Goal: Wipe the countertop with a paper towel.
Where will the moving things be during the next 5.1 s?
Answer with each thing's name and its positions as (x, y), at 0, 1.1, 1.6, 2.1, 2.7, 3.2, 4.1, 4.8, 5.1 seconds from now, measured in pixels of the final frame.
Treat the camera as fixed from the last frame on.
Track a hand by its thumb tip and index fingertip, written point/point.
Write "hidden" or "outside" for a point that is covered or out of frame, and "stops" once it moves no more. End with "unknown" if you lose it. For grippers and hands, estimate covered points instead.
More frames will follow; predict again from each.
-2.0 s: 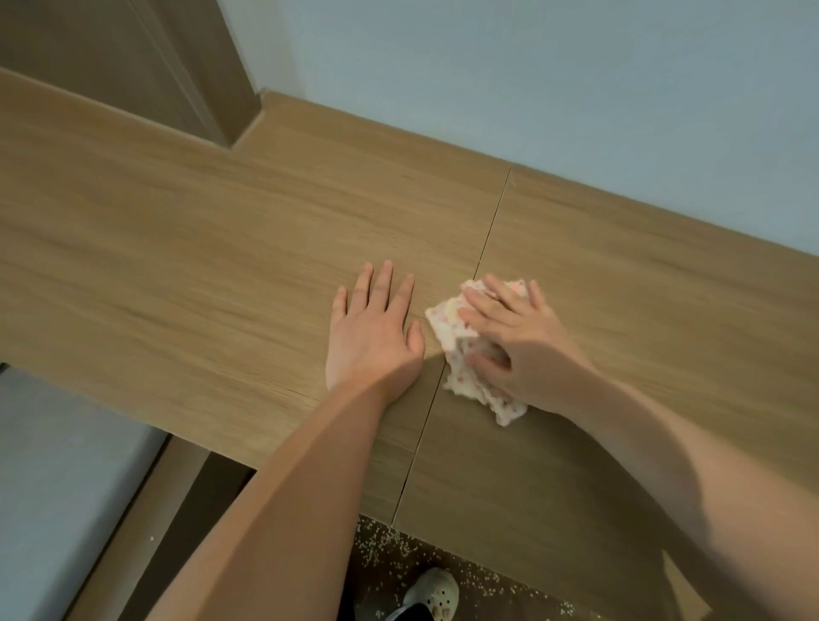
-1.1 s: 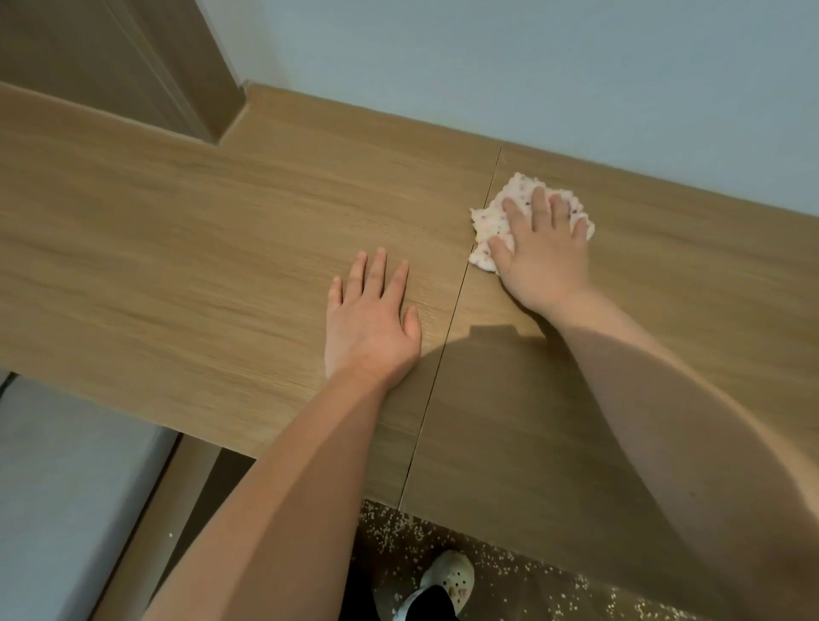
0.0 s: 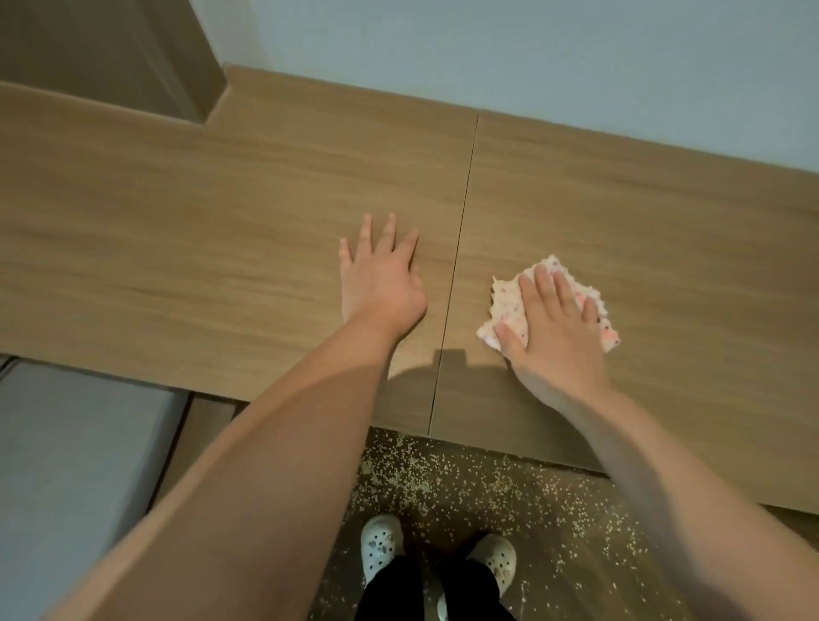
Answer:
white dotted cleaning cloth: (548, 312) (625, 344) (615, 276) (607, 229) (544, 153) (590, 209) (628, 272) (652, 395) (696, 378)
left hand: (411, 261)/(409, 220) (509, 268)/(498, 228) (509, 270)/(499, 226) (507, 270)/(499, 226) (509, 272)/(500, 229) (510, 272)/(499, 229) (508, 274)/(499, 230) (514, 268)/(499, 236) (584, 263)/(572, 222)
right hand: (495, 319)/(523, 271) (605, 349)/(595, 292) (577, 280)/(592, 233) (579, 228)/(576, 189) (521, 164)/(496, 140) (562, 211)/(569, 169) (590, 269)/(613, 229) (637, 431)/(597, 386) (663, 393)/(654, 340)

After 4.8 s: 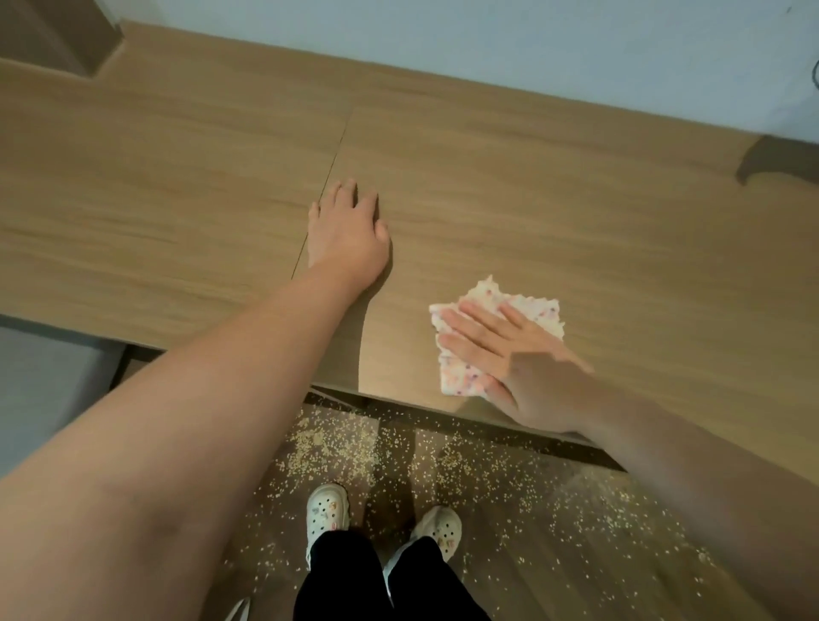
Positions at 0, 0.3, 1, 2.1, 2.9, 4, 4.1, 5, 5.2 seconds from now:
white dotted cleaning cloth: (494, 341) (537, 324) (587, 205) (614, 149) (588, 201) (570, 309) (528, 368) (657, 338) (699, 253)
left hand: (377, 218)/(370, 189) (446, 214)/(439, 174) (458, 218)/(447, 174) (461, 220)/(449, 176) (459, 222)/(447, 178) (464, 223)/(450, 184) (462, 221)/(448, 186) (564, 264)/(550, 219) (567, 265)/(554, 219)
right hand: (478, 375)/(444, 332) (504, 338)/(504, 287) (551, 211)/(558, 172) (578, 133)/(602, 114) (558, 212)/(556, 173) (527, 315)/(542, 263) (496, 399)/(469, 349) (628, 365)/(592, 317) (670, 265)/(650, 224)

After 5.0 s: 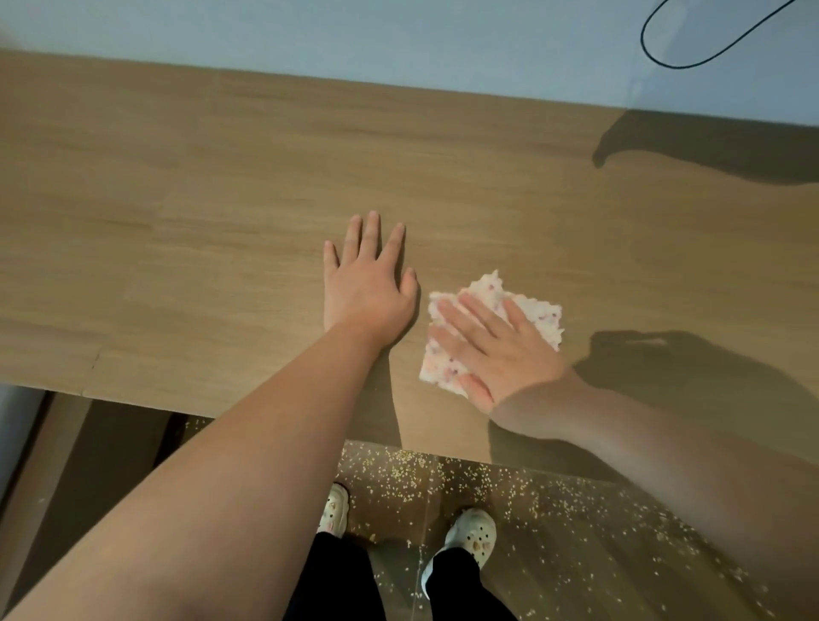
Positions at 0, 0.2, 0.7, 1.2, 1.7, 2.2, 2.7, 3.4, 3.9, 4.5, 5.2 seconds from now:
white dotted cleaning cloth: (489, 335) (546, 242) (527, 195) (476, 132) (549, 164) (541, 219) (511, 271) (574, 292) (537, 324) (541, 378) (721, 288)
left hand: (406, 264)/(394, 218) (408, 264)/(398, 217) (407, 264)/(395, 216) (409, 265)/(395, 216) (411, 265)/(397, 216) (408, 266)/(396, 218) (408, 266)/(396, 220) (316, 298)/(317, 253) (312, 309)/(312, 263) (428, 314)/(427, 265) (522, 246)/(503, 203)
right hand: (456, 366)/(430, 317) (513, 257)/(503, 214) (483, 200)/(495, 161) (440, 146)/(441, 113) (508, 166)/(525, 129) (501, 228)/(513, 185) (474, 289)/(474, 240) (529, 284)/(557, 246) (503, 333)/(503, 281) (501, 390)/(502, 334) (681, 288)/(686, 246)

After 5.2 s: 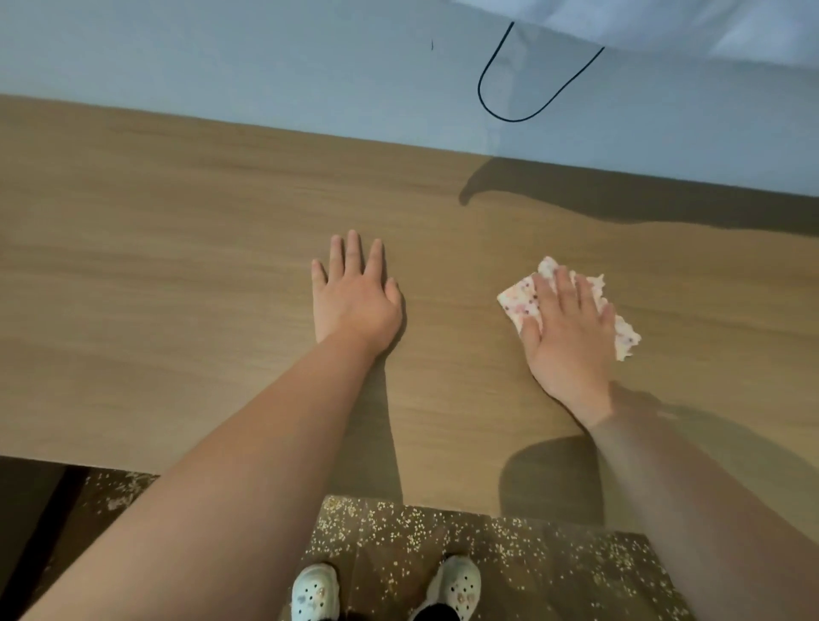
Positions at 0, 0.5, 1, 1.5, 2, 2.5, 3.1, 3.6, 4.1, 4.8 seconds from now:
white dotted cleaning cloth: (567, 311) (516, 242) (456, 196) (569, 201) (527, 222) (516, 269) (499, 288) (551, 300) (586, 326) (603, 449)
left hand: (388, 274)/(373, 233) (386, 275)/(371, 233) (386, 276)/(371, 232) (388, 276)/(373, 233) (386, 277)/(371, 233) (386, 276)/(371, 234) (385, 276)/(371, 234) (387, 278)/(374, 236) (392, 278)/(377, 237) (486, 363)/(471, 314)
right hand: (530, 312)/(540, 274) (472, 246)/(486, 212) (420, 208)/(425, 175) (533, 196)/(553, 174) (491, 224)/(498, 190) (479, 265)/(472, 224) (464, 301)/(445, 269) (512, 296)/(507, 266) (546, 309)/(559, 275) (562, 485)/(533, 429)

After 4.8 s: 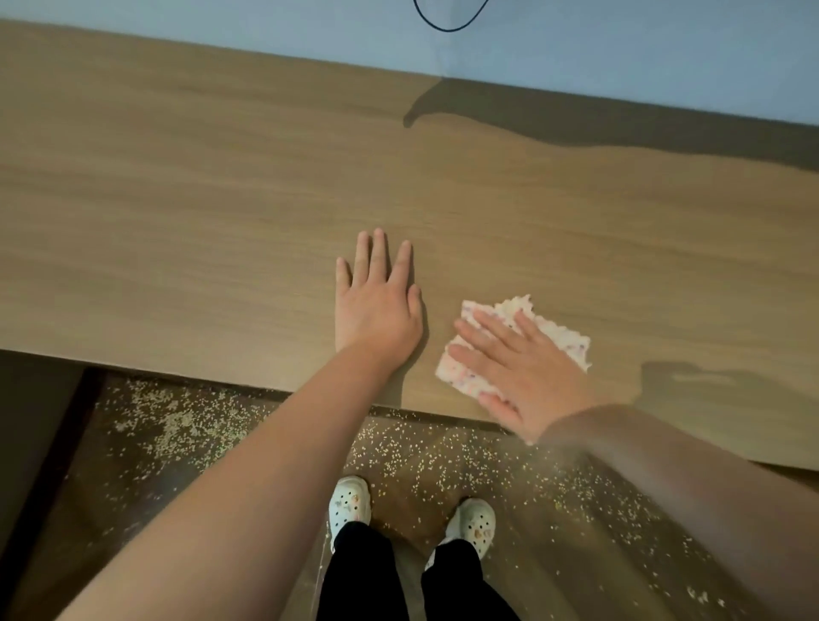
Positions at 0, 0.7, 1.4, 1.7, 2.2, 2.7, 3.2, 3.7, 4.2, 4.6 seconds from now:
white dotted cleaning cloth: (513, 359) (596, 273) (564, 253) (522, 289) (518, 260) (545, 228) (525, 179) (553, 130) (522, 134) (495, 183)
left hand: (411, 279)/(402, 234) (423, 283)/(410, 235) (419, 283)/(409, 236) (422, 286)/(409, 238) (423, 285)/(410, 240) (421, 278)/(409, 237) (406, 194)/(392, 154) stops
right hand: (472, 390)/(453, 341) (551, 255)/(587, 225) (526, 256)/(522, 214) (482, 305)/(471, 258) (484, 271)/(469, 227) (508, 225)/(510, 195) (488, 173)/(494, 143) (522, 126)/(525, 102) (489, 130)/(486, 102) (465, 198)/(447, 163)

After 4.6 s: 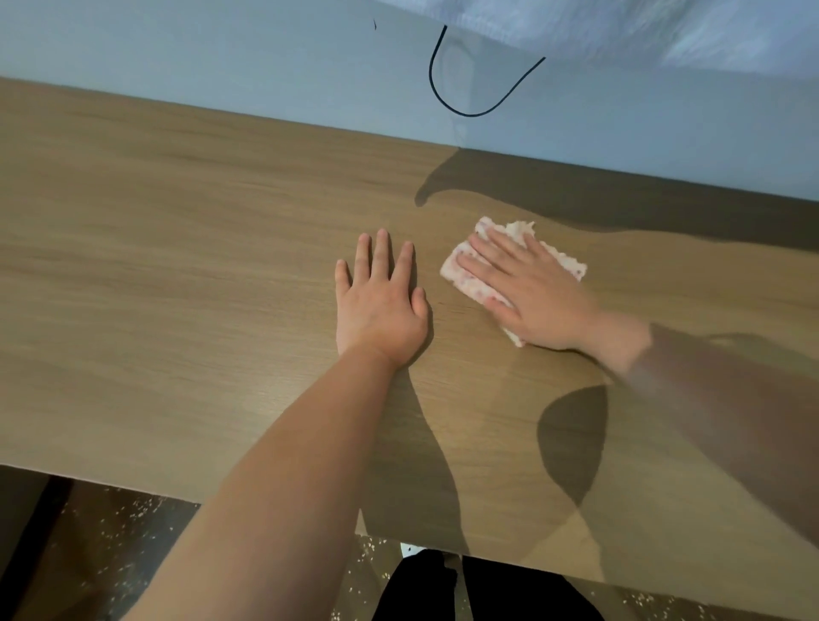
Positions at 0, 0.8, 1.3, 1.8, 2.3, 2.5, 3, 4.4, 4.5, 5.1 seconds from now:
white dotted cleaning cloth: (513, 275) (614, 384) (699, 410) (703, 395) (715, 322) (697, 293) (658, 225) (753, 409) outside (749, 540)
left hand: (417, 283)/(404, 235) (471, 316)/(448, 271) (541, 345)/(525, 295) (541, 344)/(525, 294) (562, 299)/(530, 252) (566, 300)/(538, 254) (566, 301)/(537, 255) (594, 323)/(574, 281) (630, 350)/(608, 304) (638, 370)/(612, 316)
right hand: (481, 291)/(462, 248) (573, 393)/(573, 333) (655, 413)/(664, 351) (667, 398)/(666, 340) (670, 318)/(671, 275) (655, 293)/(652, 248) (624, 222)/(597, 194) (714, 429)/(696, 373) (785, 378)/(797, 335) (707, 569)/(685, 502)

